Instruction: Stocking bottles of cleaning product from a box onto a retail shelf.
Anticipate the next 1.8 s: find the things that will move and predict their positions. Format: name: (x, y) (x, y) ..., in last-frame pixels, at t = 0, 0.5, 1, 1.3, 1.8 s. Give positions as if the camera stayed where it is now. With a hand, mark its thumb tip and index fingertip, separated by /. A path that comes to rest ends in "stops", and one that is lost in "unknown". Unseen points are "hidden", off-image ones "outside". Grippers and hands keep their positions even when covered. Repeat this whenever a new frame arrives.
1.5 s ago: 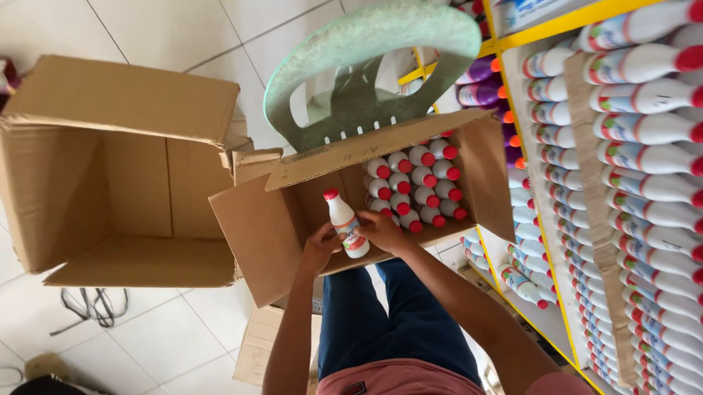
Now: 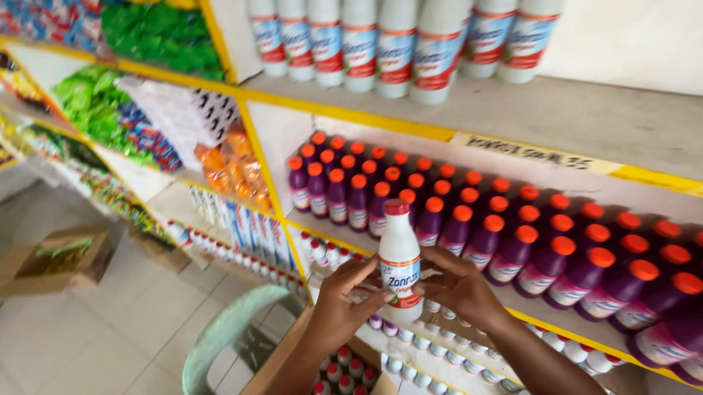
white Zonrox bottle with red cap: (400, 263) (643, 100) outside outside (618, 11)
left hand: (391, 296)/(383, 251) (605, 160)/(612, 83) (643, 10)/outside (617, 24)/(603, 16) (604, 33)/(593, 22)
right hand: (415, 291)/(408, 252) (635, 163)/(660, 93) (668, 14)/outside (638, 31)/outside (623, 43)/(628, 11)

